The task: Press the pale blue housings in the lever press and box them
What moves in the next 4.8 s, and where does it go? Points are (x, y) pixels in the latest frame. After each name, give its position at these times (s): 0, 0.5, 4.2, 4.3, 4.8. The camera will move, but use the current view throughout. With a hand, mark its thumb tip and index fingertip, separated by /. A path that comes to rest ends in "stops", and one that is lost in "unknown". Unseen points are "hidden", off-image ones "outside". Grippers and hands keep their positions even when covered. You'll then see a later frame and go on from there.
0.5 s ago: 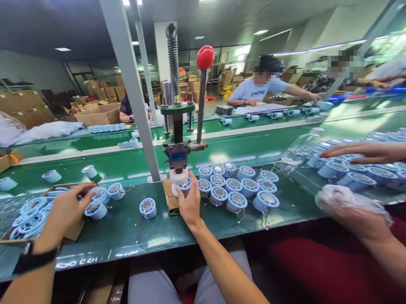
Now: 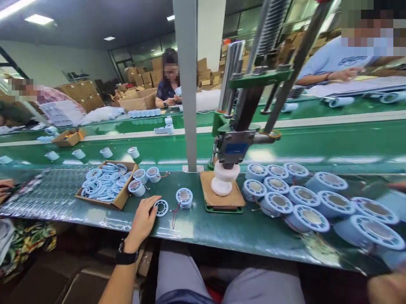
pale blue housing: (184, 198) (184, 198) (184, 198) (221, 182) (248, 212)
pale blue slotted ring: (160, 208) (162, 209) hidden hidden (250, 208)
left hand: (156, 206)/(161, 197) (163, 216)/(165, 197) (102, 177)/(106, 174) (93, 180)/(91, 181) (134, 194)/(138, 187)

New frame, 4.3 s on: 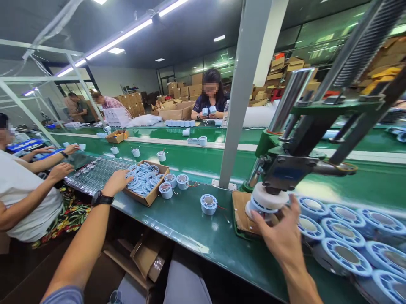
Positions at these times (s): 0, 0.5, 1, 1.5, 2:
pale blue housing: (262, 208) (298, 254) (327, 274) stops
pale blue housing: (209, 204) (209, 204) (209, 204) (211, 216) (217, 237)
pale blue slotted ring: hidden (303, 250) (334, 272) stops
pale blue slotted ring: hidden (172, 199) (190, 218) (188, 218) (218, 231)
left hand: (136, 173)/(135, 173) (167, 194)/(171, 189) (186, 226)/(194, 208) (186, 227)/(192, 208) (217, 241)/(221, 212)
right hand: (255, 210)/(295, 193) (285, 249)/(291, 235) (300, 268)/(295, 240) (218, 219)/(204, 208) (213, 236)/(229, 220)

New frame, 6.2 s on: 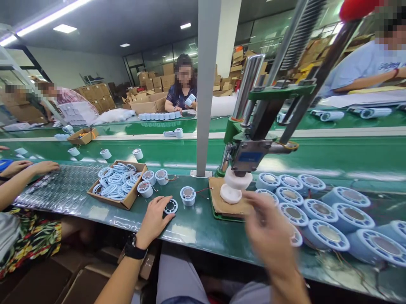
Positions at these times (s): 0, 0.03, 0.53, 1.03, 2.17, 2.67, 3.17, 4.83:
pale blue housing: (188, 196) (188, 196) (187, 217) (190, 215) (234, 190) (232, 191) (232, 191) hidden
pale blue housing: (145, 189) (145, 189) (145, 189) (145, 189) (145, 189) (148, 192) (187, 203) (194, 198)
pale blue slotted ring: (170, 206) (170, 206) (184, 217) (190, 212) hidden hidden hidden hidden
left hand: (171, 212)/(173, 197) (171, 212)/(173, 197) (184, 224)/(178, 200) (190, 219)/(192, 195) (241, 195)/(235, 177) (151, 196)/(150, 186) (186, 209)/(195, 208) (121, 179)/(126, 176)
right hand: (222, 210)/(208, 191) (222, 210)/(208, 191) (193, 225)/(188, 213) (195, 222)/(201, 199) outside unknown

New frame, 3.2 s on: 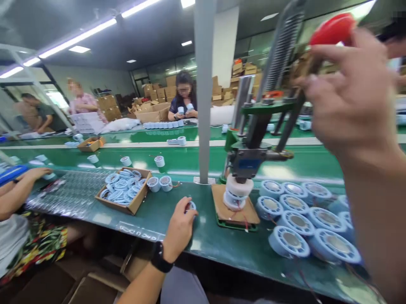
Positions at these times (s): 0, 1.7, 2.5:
pale blue housing: (190, 209) (197, 204) (209, 232)
left hand: (190, 215)/(198, 215) (128, 185)/(132, 182) (178, 216)/(182, 209)

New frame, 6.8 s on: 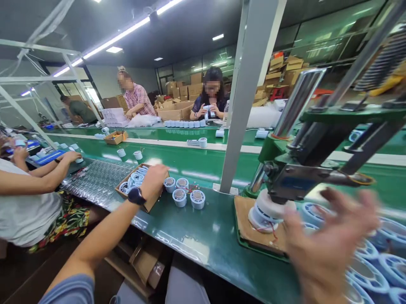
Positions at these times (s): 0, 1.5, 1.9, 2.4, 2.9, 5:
pale blue housing: (197, 199) (197, 199) (209, 208) (222, 238) (220, 239) (270, 222)
pale blue slotted ring: hidden (185, 215) (184, 227) (191, 224) (222, 234) hidden
left hand: (166, 176)/(172, 171) (174, 206)/(178, 208) (183, 229)/(187, 216) (194, 231)/(192, 212) (221, 245)/(221, 216) (157, 176)/(162, 173)

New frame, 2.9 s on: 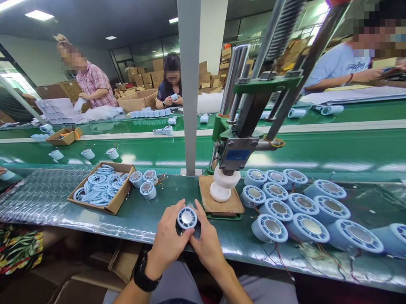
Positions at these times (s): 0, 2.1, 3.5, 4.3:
pale blue housing: (187, 221) (218, 196) hidden hidden
pale blue housing: (148, 190) (148, 190) (148, 190) (190, 227)
pale blue slotted ring: hidden hidden (161, 220) (190, 223)
left hand: (187, 227)/(185, 201) (117, 176)/(123, 172) (164, 225)/(163, 215) (189, 233)/(193, 209)
right hand: (190, 229)/(191, 203) (253, 171)/(289, 143) unknown

